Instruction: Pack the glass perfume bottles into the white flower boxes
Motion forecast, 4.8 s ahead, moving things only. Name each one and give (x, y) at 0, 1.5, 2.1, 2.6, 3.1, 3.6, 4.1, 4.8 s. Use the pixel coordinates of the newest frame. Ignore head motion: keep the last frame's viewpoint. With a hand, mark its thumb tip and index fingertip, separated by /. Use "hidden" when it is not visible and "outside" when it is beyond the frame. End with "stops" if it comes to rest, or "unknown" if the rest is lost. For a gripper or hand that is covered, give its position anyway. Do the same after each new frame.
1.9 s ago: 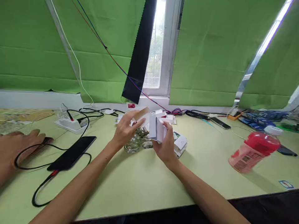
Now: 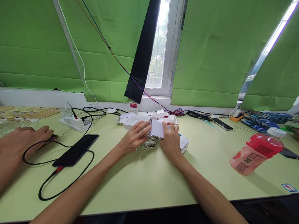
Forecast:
white flower box with open flaps: (158, 128) (156, 125) (157, 123) (157, 123) (157, 122) (156, 123) (155, 123) (153, 124)
right hand: (167, 137)/(162, 122) (153, 131)/(163, 116) (155, 129)/(165, 119) (157, 129)/(165, 120) (157, 128)/(165, 120) (156, 129)/(164, 121) (154, 132)/(161, 122) (153, 134)/(156, 124)

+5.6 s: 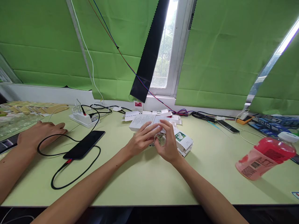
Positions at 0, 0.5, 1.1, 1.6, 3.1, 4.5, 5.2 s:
left hand: (154, 139)/(156, 142) (156, 140)/(157, 144) (154, 137)/(156, 141) (148, 132)/(156, 132) (150, 132)/(152, 122) (152, 134)/(156, 125) (150, 132)/(156, 126)
right hand: (159, 137)/(158, 124) (157, 142)/(156, 126) (157, 141)/(158, 124) (158, 138)/(156, 123) (156, 138)/(151, 124) (155, 136)/(148, 128) (158, 133)/(149, 130)

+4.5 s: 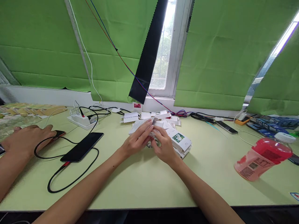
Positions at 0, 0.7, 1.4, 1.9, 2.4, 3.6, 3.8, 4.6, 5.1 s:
white flower box with open flaps: (151, 124) (152, 121) (177, 114) (174, 130) (174, 132) (177, 130) stops
left hand: (150, 136)/(154, 127) (149, 133)/(154, 128) (150, 138)/(157, 136) (153, 143)/(161, 143) (155, 146)/(162, 147) (179, 156)/(173, 139) (177, 152)/(174, 136) (179, 159)/(176, 162) (180, 167)/(176, 169)
right hand: (154, 138)/(146, 129) (156, 134)/(148, 132) (183, 120)/(177, 120) (183, 145)/(180, 145) (179, 129)/(181, 129) (171, 132)/(182, 129) (171, 130)/(181, 128) (173, 122)/(180, 117) (164, 116)/(166, 115)

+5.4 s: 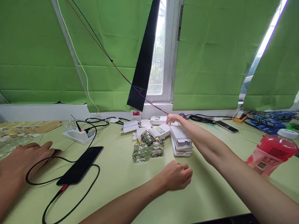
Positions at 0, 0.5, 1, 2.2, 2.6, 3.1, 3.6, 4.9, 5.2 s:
white box with flower picture: (160, 120) (160, 118) (163, 105) (145, 121) (147, 123) (145, 126) (145, 128) (149, 124) (147, 125)
left hand: (189, 176)/(185, 177) (189, 175)/(185, 177) (192, 174)/(186, 178) (165, 169)/(160, 175) (163, 166)/(161, 168) (160, 162)/(160, 165) (160, 157)/(162, 158) (152, 146)/(153, 142) (151, 146)/(153, 143)

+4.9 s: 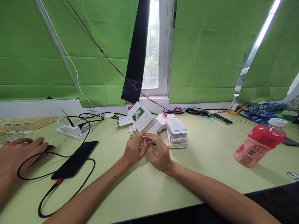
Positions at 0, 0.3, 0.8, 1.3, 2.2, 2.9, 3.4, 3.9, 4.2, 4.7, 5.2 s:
white box with flower picture: (141, 117) (140, 118) (142, 118) (148, 113) (149, 116) (148, 118) (149, 119) (149, 120) (146, 117) (148, 120) (153, 122)
left hand: (146, 139)/(147, 135) (145, 139)/(146, 136) (144, 139)/(147, 136) (144, 138)/(150, 131) (142, 139)/(149, 137) (144, 138)/(138, 127) (145, 139)/(139, 127) (148, 134)/(139, 125) (146, 133)/(139, 125) (148, 137)/(142, 129) (151, 138)/(147, 130)
right hand: (152, 143)/(144, 137) (156, 138)/(154, 131) (161, 133)/(161, 127) (159, 133)/(162, 122) (155, 137)/(154, 127) (154, 137)/(153, 129) (154, 137)/(150, 133) (154, 138)/(153, 128) (158, 135)/(159, 127) (158, 134)/(158, 123) (158, 132)/(156, 126)

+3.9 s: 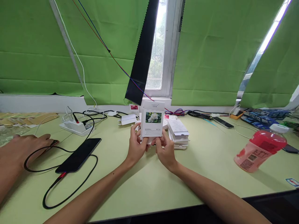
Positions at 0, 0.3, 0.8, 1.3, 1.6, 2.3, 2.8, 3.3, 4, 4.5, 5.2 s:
white box with flower picture: (152, 120) (150, 117) (151, 119) (156, 122) (158, 122) (158, 123) (157, 124) (156, 124) (154, 124) stops
left hand: (152, 134)/(142, 124) (150, 132)/(142, 125) (151, 136)/(145, 128) (155, 137)/(150, 129) (156, 139)/(149, 127) (156, 137)/(150, 126) (157, 137)/(150, 128) (157, 137)/(149, 128) (158, 138)/(149, 130) (157, 137)/(149, 130) (155, 134)/(148, 131)
right hand: (157, 137)/(156, 128) (161, 134)/(162, 127) (160, 134)/(161, 123) (160, 131)/(159, 126) (162, 130)/(160, 126) (162, 130)/(160, 126) (161, 131)/(159, 129) (166, 130)/(159, 132) (164, 130)/(158, 133) (164, 130)/(157, 133) (162, 130)/(158, 136)

